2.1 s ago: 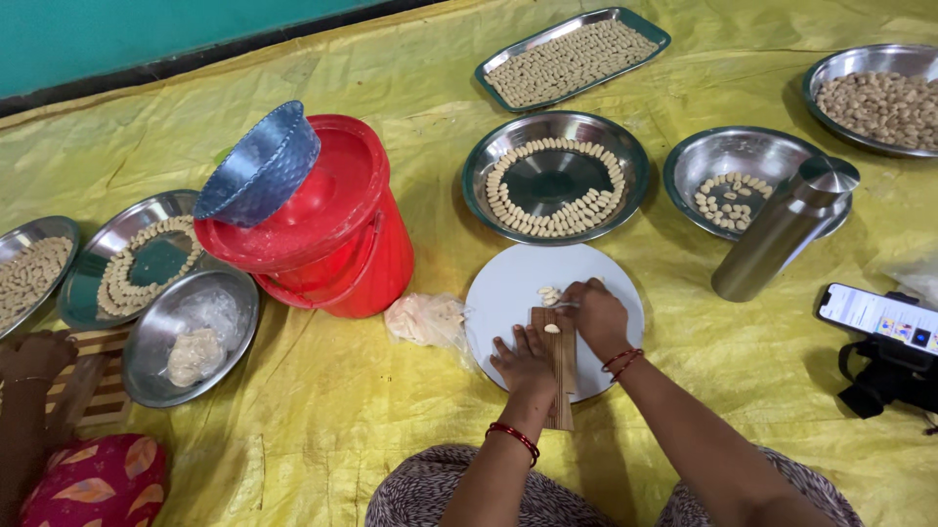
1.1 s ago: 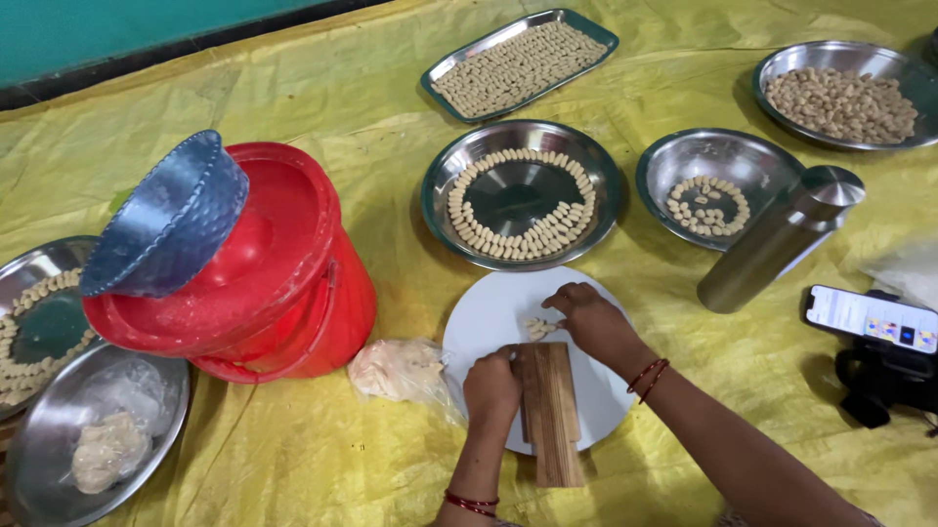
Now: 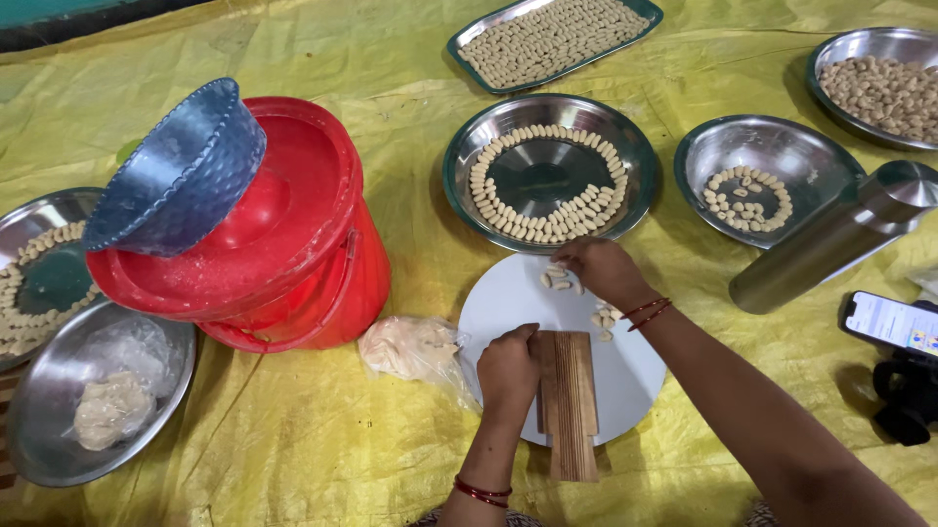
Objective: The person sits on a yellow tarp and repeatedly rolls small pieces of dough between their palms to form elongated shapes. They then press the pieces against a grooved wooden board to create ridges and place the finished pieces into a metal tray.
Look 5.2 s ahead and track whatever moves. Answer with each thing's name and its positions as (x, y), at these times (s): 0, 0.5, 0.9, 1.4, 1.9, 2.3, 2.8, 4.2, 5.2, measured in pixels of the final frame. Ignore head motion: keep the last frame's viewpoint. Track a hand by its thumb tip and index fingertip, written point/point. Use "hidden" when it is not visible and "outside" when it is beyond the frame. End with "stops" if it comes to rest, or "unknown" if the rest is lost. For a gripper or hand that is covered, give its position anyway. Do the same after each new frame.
left hand: (536, 334)/(536, 327) (552, 337)/(552, 319) (576, 390)/(551, 328) (507, 316)/(547, 304) (497, 352)/(564, 302) (495, 333)/(565, 308) (525, 343)/(555, 303) (472, 329)/(545, 291) (472, 331)/(527, 336)
right hand: (563, 269)/(557, 262) (617, 287)/(618, 279) (606, 350)/(603, 334) (554, 359)/(553, 330) (498, 407)/(476, 327) (490, 416)/(471, 330) (500, 420)/(480, 340) (503, 410)/(478, 370) (499, 421)/(467, 377)

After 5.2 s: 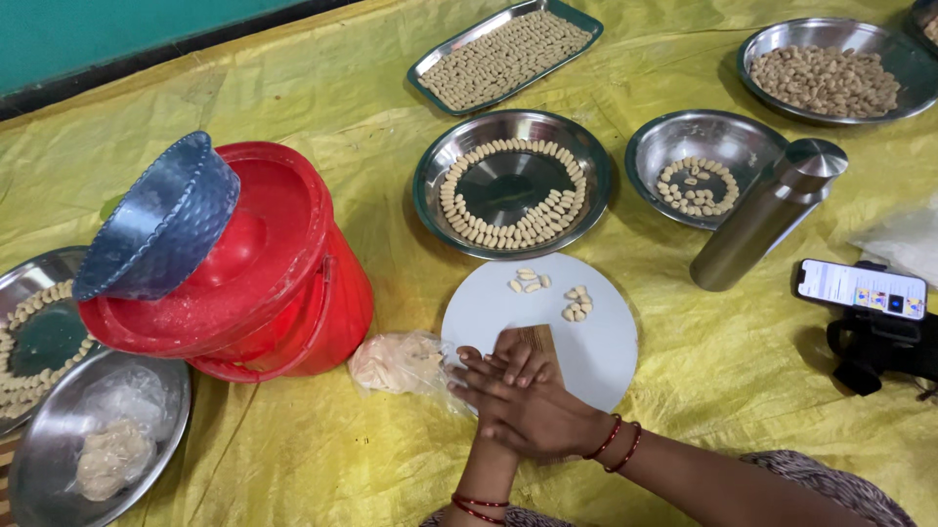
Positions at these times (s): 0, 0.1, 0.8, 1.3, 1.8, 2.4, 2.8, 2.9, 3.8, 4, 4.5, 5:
small pale dough piece: hidden hidden (549, 336) (537, 359) (535, 337) (525, 294) stops
small pale dough piece: hidden hidden hidden hidden hidden hidden hidden hidden (601, 287) (607, 284) (517, 360) hidden
left hand: (458, 340)/(509, 338) (455, 343)/(501, 356) (521, 334)/(510, 316) (539, 408)/(511, 336) (540, 415)/(510, 348) (540, 380)/(509, 336) (528, 335)/(525, 321) (525, 332)/(524, 319) (523, 329)/(527, 316) (522, 329)/(526, 317) (486, 326)/(527, 308) (466, 329)/(521, 294)
right hand: (491, 424)/(456, 385) (489, 438)/(452, 386) (546, 348)/(546, 335) (538, 367)/(541, 341) (529, 331)/(537, 302) (589, 289)/(583, 279) (578, 299)/(579, 289) (578, 300)/(579, 290) (591, 295)/(591, 290) (600, 291)/(591, 285) (515, 368)/(496, 330) (497, 424)/(476, 343)

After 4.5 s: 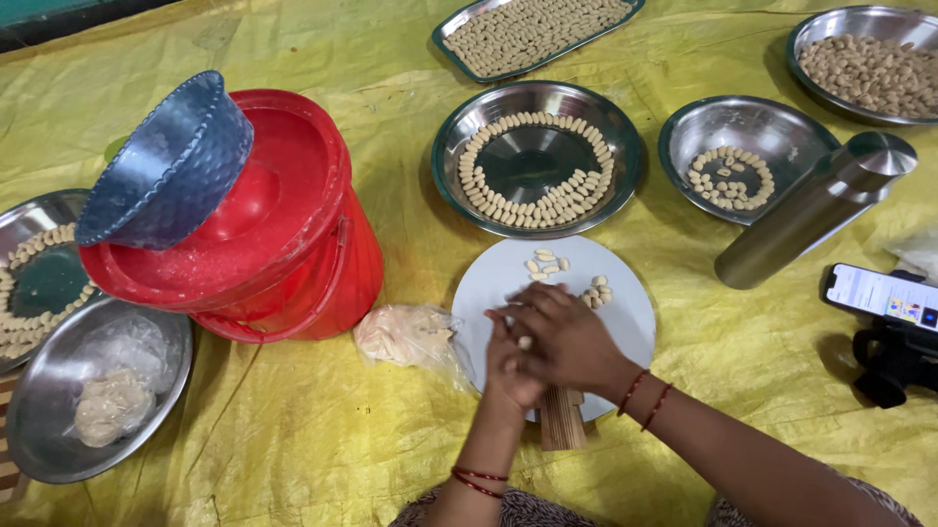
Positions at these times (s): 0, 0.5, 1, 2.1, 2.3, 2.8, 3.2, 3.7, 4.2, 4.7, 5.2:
small pale dough piece: (525, 343) hidden hidden hidden hidden (534, 372) (533, 338) (540, 331) (547, 324) (552, 318) (554, 301)
left hand: (495, 305)/(539, 290) (475, 307)/(534, 275) (465, 313)/(525, 275) (497, 324)/(567, 299) (492, 348)/(563, 333) (477, 312)/(545, 295) (496, 296)/(519, 285) (550, 382)/(533, 305) (546, 386)/(530, 297) (548, 393)/(527, 298) (548, 394)/(528, 300)
right hand: (522, 351)/(507, 310) (502, 405)/(485, 322) (495, 427)/(472, 337) (492, 433)/(465, 338) (488, 425)/(467, 330) (517, 354)/(509, 307) (534, 348)/(532, 333) (553, 354)/(554, 335) (551, 335)/(554, 307) (553, 325)/(552, 298) (559, 305)/(556, 295)

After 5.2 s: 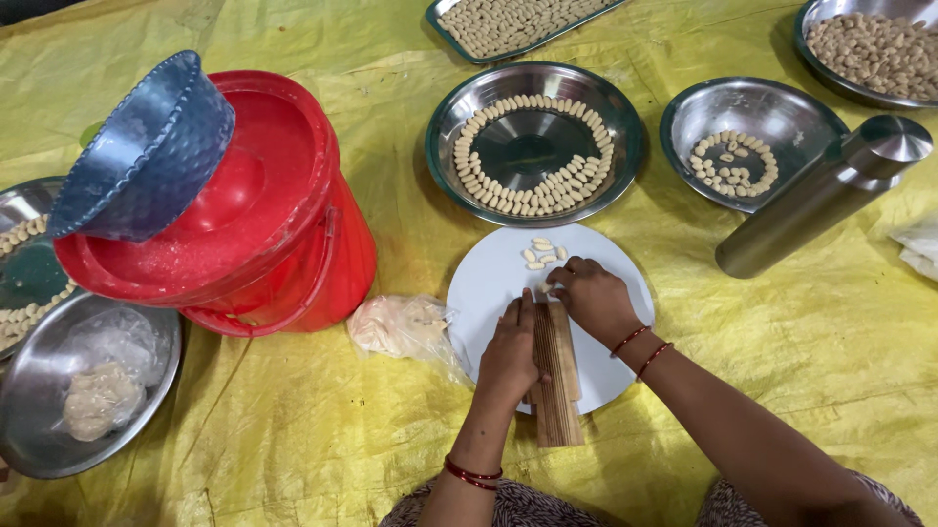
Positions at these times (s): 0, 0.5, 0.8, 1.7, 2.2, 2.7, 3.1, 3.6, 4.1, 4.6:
small pale dough piece: (551, 290) (545, 281) (544, 272) stops
small pale dough piece: hidden hidden hidden (614, 267) hidden hidden hidden hidden (507, 357) hidden
left hand: (545, 383)/(526, 289) (546, 381)/(527, 288) (544, 379)/(525, 289) (547, 312)/(523, 278) (502, 296)/(553, 276) (478, 308)/(533, 270) (479, 308)/(541, 266) (481, 308)/(522, 330) (444, 301)/(504, 267) (545, 366)/(530, 301)
right hand: (557, 294)/(553, 284) (554, 292)/(552, 281) (559, 275)/(556, 271) (604, 285)/(612, 268) (512, 345)/(493, 302) (485, 402)/(457, 314) (486, 409)/(455, 326) (483, 412)/(449, 332) (514, 365)/(513, 345) (553, 350)/(555, 340)

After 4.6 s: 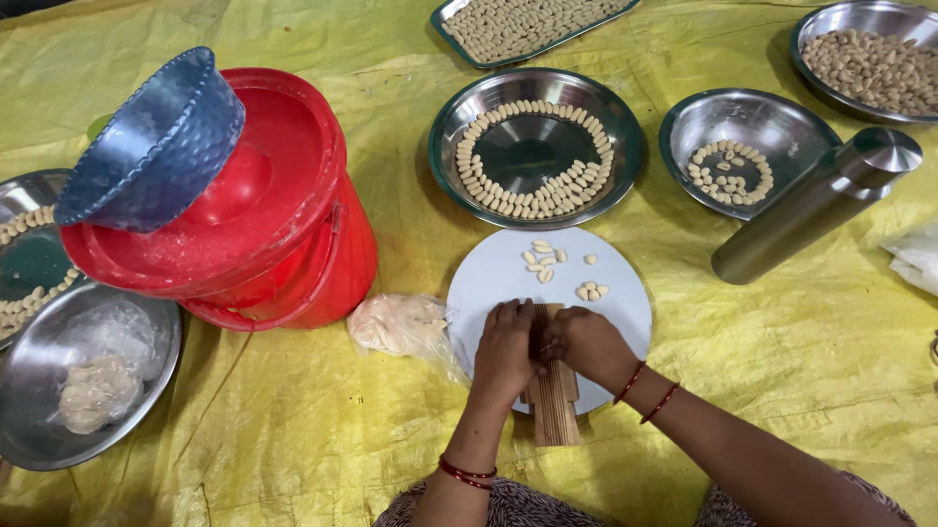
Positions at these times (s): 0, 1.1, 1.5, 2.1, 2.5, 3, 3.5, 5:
small pale dough piece: hidden (541, 316) (542, 287) stops
small pale dough piece: (591, 259) (591, 259) (591, 259) (588, 277) hidden hidden hidden (554, 314)
left hand: (542, 368)/(528, 303) (541, 374)/(512, 286) (544, 367)/(516, 287) (527, 303)/(518, 280) (501, 313)/(556, 281) (469, 306)/(528, 264) (481, 330)/(536, 328) (498, 290)/(528, 276)
right hand: (549, 353)/(552, 342) (540, 321)/(548, 291) (609, 263)/(604, 258) (589, 283)/(578, 273) (523, 288)/(577, 252) (485, 360)/(485, 297) (496, 402)/(479, 372) (555, 330)/(557, 316)

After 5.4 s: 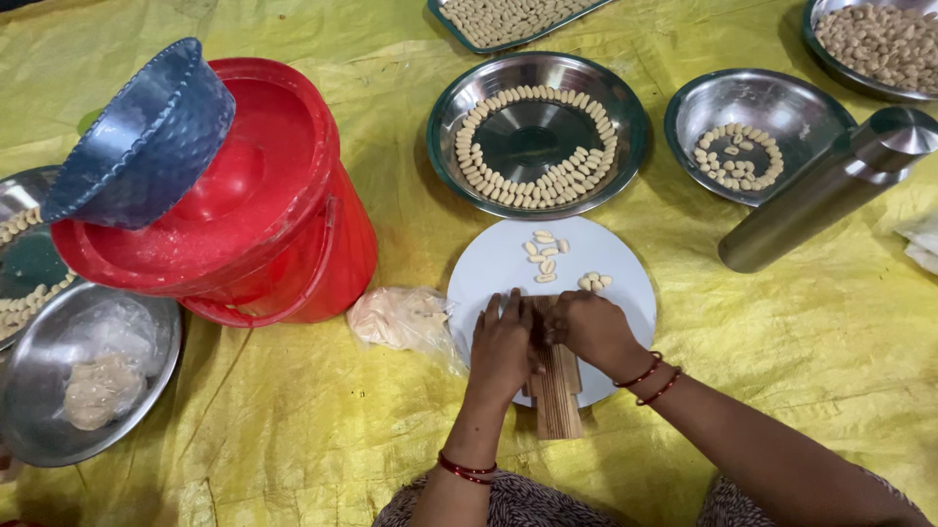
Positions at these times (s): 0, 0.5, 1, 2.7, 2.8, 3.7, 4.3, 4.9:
small pale dough piece: (553, 303) (549, 299) (545, 295) hidden hidden (545, 286) (545, 286) hidden
left hand: (535, 370)/(524, 299) (541, 372)/(529, 276) (540, 368)/(521, 271) (526, 313)/(538, 270) (533, 317)/(563, 276) (473, 319)/(560, 267) (483, 304)/(531, 314) (447, 287)/(506, 254)
right hand: (552, 339)/(553, 330) (549, 317)/(551, 291) (549, 301)/(551, 286) (483, 401)/(445, 324) (484, 392)/(456, 306) (478, 407)/(447, 325) (484, 428)/(442, 339) (521, 349)/(519, 332)

